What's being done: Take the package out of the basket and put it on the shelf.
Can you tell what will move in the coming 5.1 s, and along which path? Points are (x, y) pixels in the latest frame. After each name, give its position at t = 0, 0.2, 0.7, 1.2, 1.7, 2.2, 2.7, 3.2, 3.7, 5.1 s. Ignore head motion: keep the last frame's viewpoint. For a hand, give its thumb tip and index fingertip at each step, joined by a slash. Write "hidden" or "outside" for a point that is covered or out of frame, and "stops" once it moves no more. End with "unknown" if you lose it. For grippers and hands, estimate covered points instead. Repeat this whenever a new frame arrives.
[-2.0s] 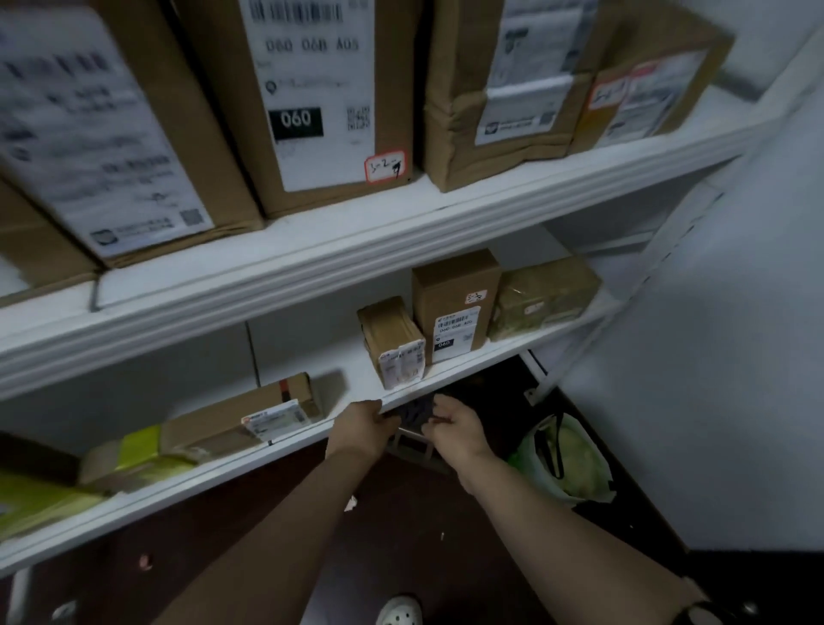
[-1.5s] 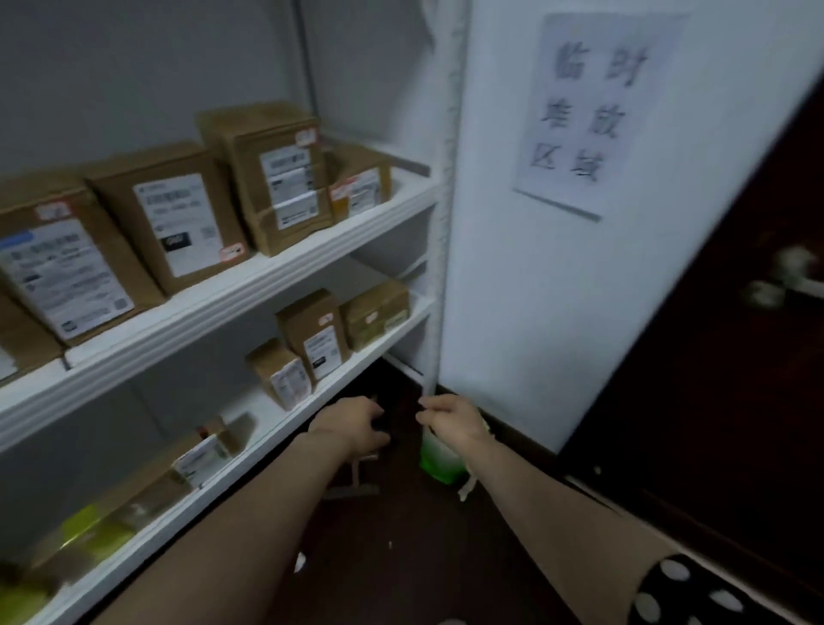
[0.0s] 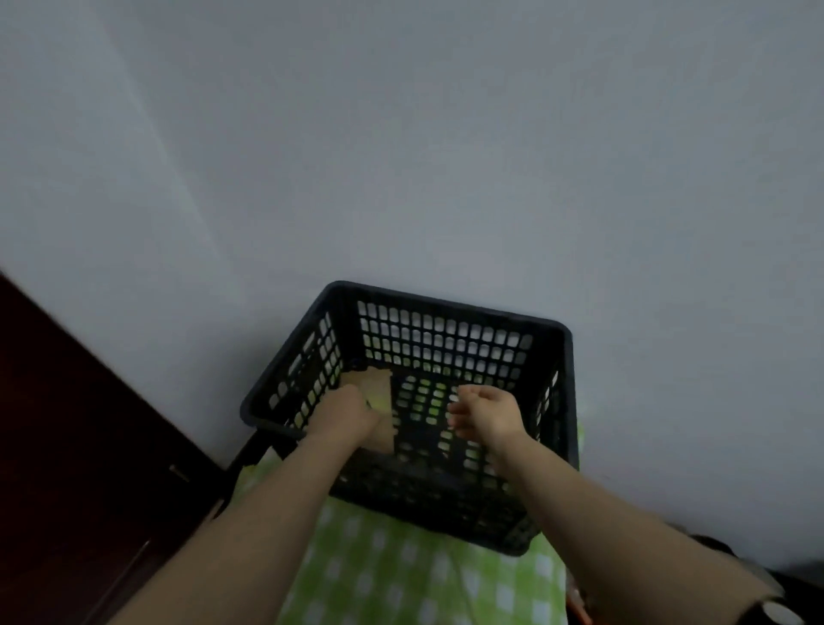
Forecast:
flat cardboard box labeled 3-3-6: (369, 407) (369, 407) (368, 411) (415, 355) (278, 473) hidden hidden hidden hidden hidden
left hand: (375, 412)/(361, 413) (383, 389)/(364, 389) (402, 413)/(339, 392) (414, 335)/(426, 352) (240, 562)/(242, 500) unknown
right hand: (466, 393)/(455, 395) (452, 364)/(445, 363) (430, 387)/(425, 383) (422, 336)/(433, 367) (328, 462)/(311, 438) unknown

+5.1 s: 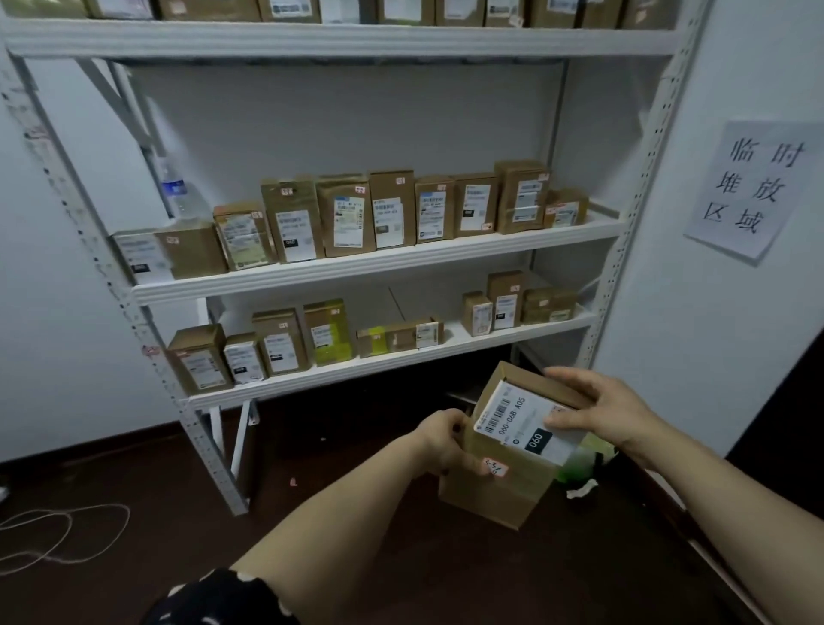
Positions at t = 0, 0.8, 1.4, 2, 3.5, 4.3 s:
flat cardboard box labeled 3-3-6: (512, 445) (477, 322) (463, 316) (458, 319) (446, 316) (443, 301)
long low box with yellow tape stripe: (400, 336) (400, 336) (400, 336) (396, 337) (382, 346) (390, 332)
left hand: (488, 473)/(477, 435) (421, 341)/(415, 325) (408, 329)/(410, 325) (408, 317)/(408, 316) (394, 324)/(395, 318) (394, 317)/(392, 300)
right hand: (543, 427)/(540, 372) (490, 307)/(480, 287) (471, 297)/(459, 287) (466, 300)/(454, 293) (452, 301)/(448, 293) (439, 298)/(428, 278)

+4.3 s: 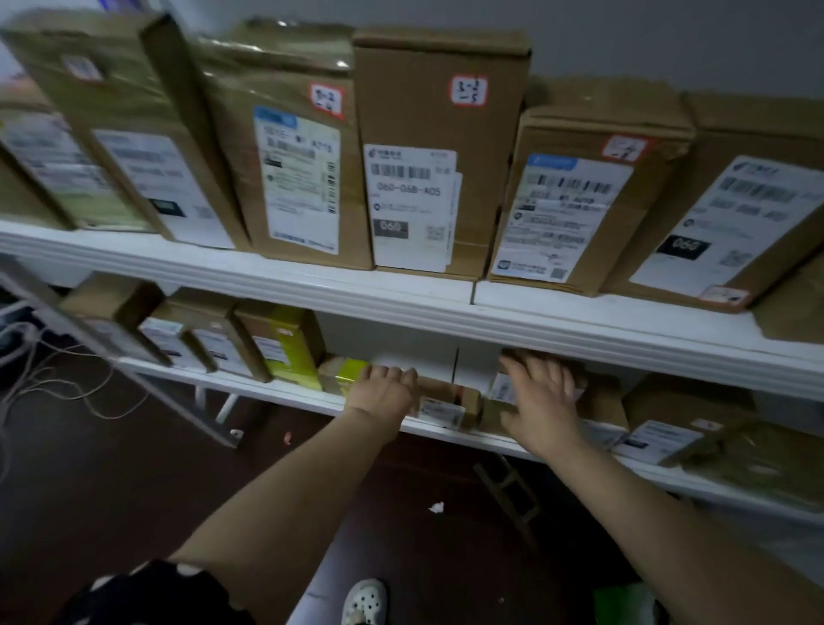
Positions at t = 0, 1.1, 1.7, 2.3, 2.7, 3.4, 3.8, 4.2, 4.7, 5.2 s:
tall taped box labeled 3-2-3: (135, 135) (135, 135) (135, 135) (135, 135) (165, 146) (177, 153) stops
small box with orange top: (58, 161) (58, 161) (58, 161) (58, 161) (69, 157) (76, 159) stops
left hand: (389, 405)/(409, 358) outside/(5, 453) outside (43, 146)/(56, 24) (40, 150)/(97, 77) outside outside/(43, 131) (123, 384)/(136, 390) (310, 408)/(330, 385) (339, 376)/(344, 350)
right hand: (500, 408)/(501, 346) (87, 509)/(96, 463) (67, 377)/(75, 349) (53, 93)/outside (86, 97)/(107, 0) (58, 81)/outside (140, 157)/(120, 166) (234, 375)/(220, 380) (380, 436)/(374, 418) (376, 407)/(401, 357)

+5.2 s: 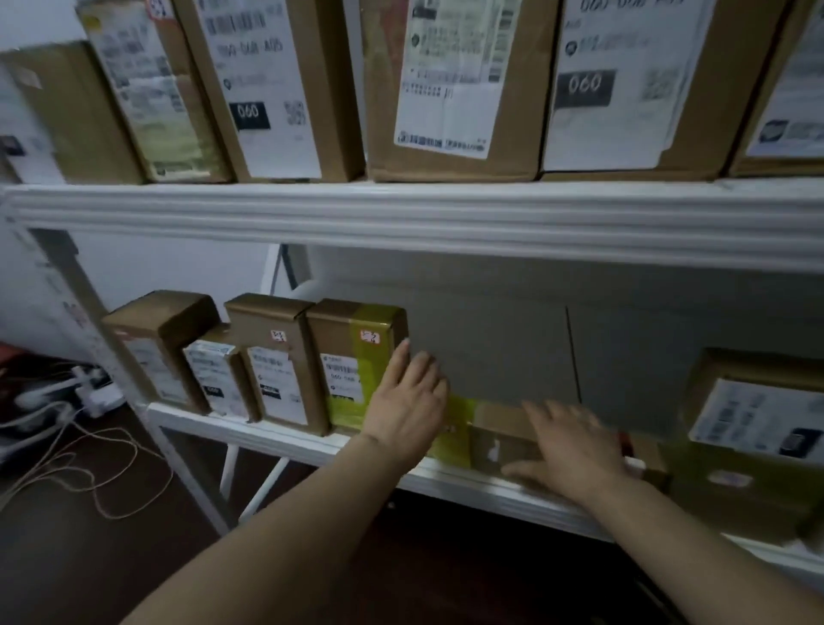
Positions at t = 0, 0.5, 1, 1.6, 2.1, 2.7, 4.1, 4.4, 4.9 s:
flat cardboard box labeled 3-3-6: (749, 445) (749, 445) (749, 445) (749, 445) (749, 445) (749, 445) (752, 471) (750, 468) (744, 464)
left hand: (437, 407)/(442, 371) (331, 479)/(308, 431) (319, 480)/(316, 439) (321, 479)/(315, 435) (324, 485)/(316, 445) (539, 443)/(554, 419) (823, 446)/outside (800, 449)/outside (788, 458)/outside
right hand: (494, 458)/(521, 386) (372, 376)/(426, 303) (367, 366)/(394, 324) (369, 364)/(395, 321) (446, 440)/(472, 363) (586, 407)/(555, 359) outside outside outside

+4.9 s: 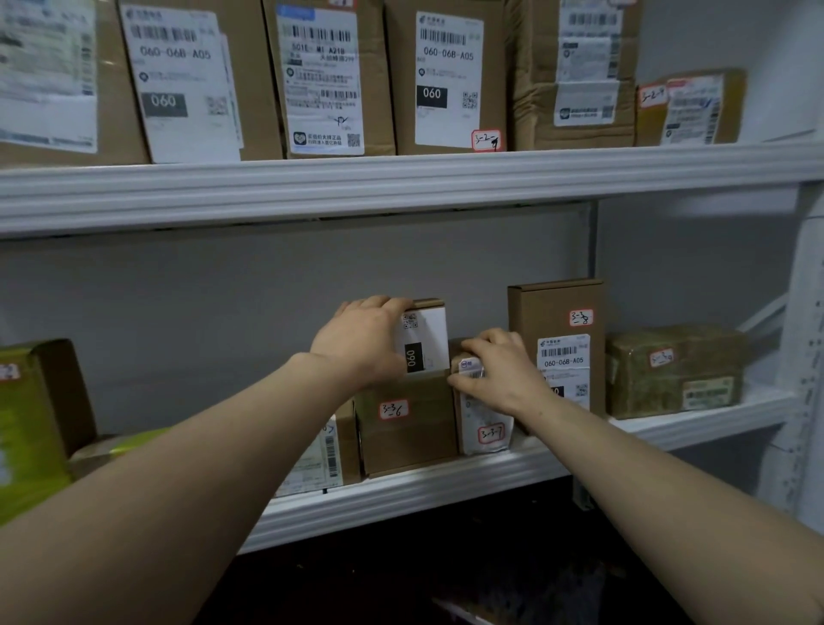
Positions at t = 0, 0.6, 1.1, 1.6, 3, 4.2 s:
flat cardboard box labeled 3-3-6: (403, 389) (430, 400) stops
left hand: (397, 355)/(410, 291) (501, 290)/(509, 240) (542, 300)/(536, 270) (530, 304)/(521, 280) (553, 296)/(522, 289) (651, 375)/(648, 359)
right hand: (448, 372)/(460, 335) (548, 348)/(548, 304) (607, 382)/(613, 339) (580, 389)/(582, 349) (573, 394)/(577, 366) (719, 405)/(754, 376)

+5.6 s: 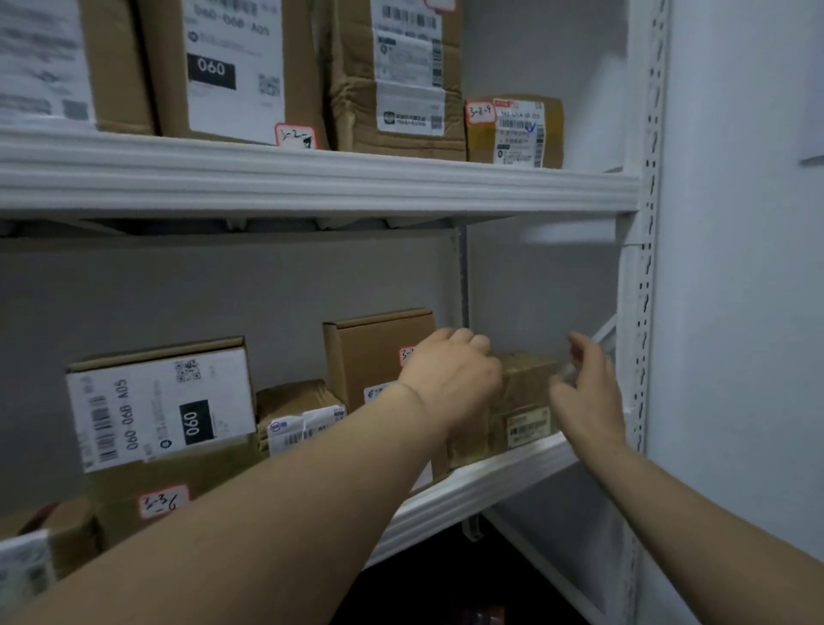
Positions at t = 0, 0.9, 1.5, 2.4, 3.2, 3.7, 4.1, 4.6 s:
left hand: (486, 380)/(497, 360) outside unknown
right hand: (554, 376)/(569, 331) outside unknown

